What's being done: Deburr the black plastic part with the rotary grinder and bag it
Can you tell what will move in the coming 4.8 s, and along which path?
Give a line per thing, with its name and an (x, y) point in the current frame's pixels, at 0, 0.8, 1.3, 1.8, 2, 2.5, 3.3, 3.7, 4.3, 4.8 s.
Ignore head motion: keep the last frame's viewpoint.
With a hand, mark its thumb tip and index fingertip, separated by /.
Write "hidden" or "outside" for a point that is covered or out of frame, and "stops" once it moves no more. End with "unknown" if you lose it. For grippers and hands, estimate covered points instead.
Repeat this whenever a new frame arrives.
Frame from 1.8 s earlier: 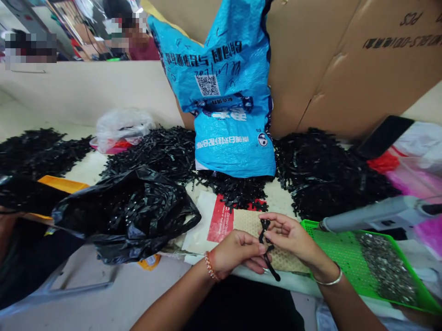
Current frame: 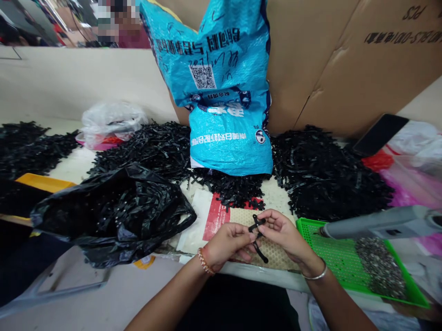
small black plastic part: (256, 237) (264, 233) (283, 236) stops
grey corded rotary grinder: (380, 223) (380, 223) (420, 248) (397, 260) (394, 259) (395, 260) (393, 260) (397, 266) (368, 222) (363, 219)
left hand: (261, 235)/(255, 243) (270, 229)/(263, 231) (296, 233)/(286, 235) (297, 235)/(285, 236) (299, 236)/(286, 237) (299, 236)/(286, 237) (296, 236)/(286, 237) (294, 236)/(286, 237) (296, 235)/(285, 237) (289, 235)/(286, 237)
right hand: (259, 227)/(260, 219) (338, 236)/(386, 229) (345, 237)/(357, 218) (346, 248)/(340, 243) (342, 247)/(337, 241) (342, 246)/(339, 241) (342, 247)/(339, 242) (348, 249)/(347, 239) (331, 212)/(323, 206) (324, 211)/(317, 206)

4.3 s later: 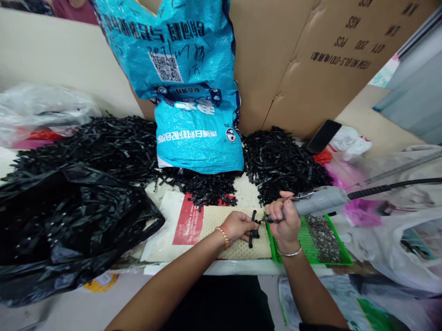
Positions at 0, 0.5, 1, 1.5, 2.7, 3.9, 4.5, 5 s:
grey corded rotary grinder: (307, 204) (304, 204) (303, 206) (293, 207) (329, 242) (326, 244) (314, 224) (308, 223)
right hand: (287, 200)/(282, 197) (282, 201)/(278, 197) (280, 203)/(276, 200) (269, 208)/(268, 206) (301, 234)/(299, 228) (299, 236)/(297, 233) (292, 219)/(285, 214) (284, 218)/(279, 213)

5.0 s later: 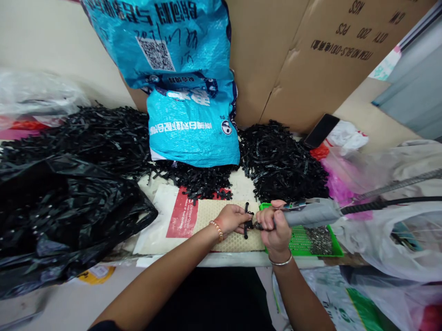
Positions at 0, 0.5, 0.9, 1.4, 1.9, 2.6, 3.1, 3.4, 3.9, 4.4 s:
grey corded rotary grinder: (301, 215) (300, 218) (301, 218) (297, 220) (297, 219) (319, 236) (318, 237) (344, 231) (297, 203) (299, 204)
left hand: (256, 216)/(249, 219) (252, 216)/(248, 219) (256, 216)/(248, 219) (253, 217)/(247, 219) (253, 217)/(248, 221) (250, 225)/(250, 218) stops
right hand: (277, 210)/(273, 206) (277, 213)/(272, 208) (277, 214)/(274, 208) (270, 215)/(269, 213) (273, 221)/(267, 210) (296, 228)/(293, 222) (292, 231)/(291, 227) (308, 220)/(304, 214) (275, 199)/(271, 195) (275, 200)/(272, 196)

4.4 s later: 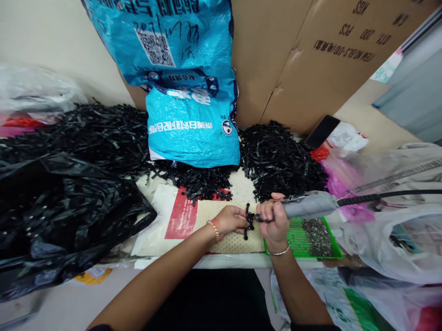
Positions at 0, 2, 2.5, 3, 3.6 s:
black plastic bag: hidden (68, 222) (85, 214) (83, 214) (41, 219)
left hand: (251, 227)/(250, 220) (12, 197)/outside outside outside (111, 190)/(119, 169)

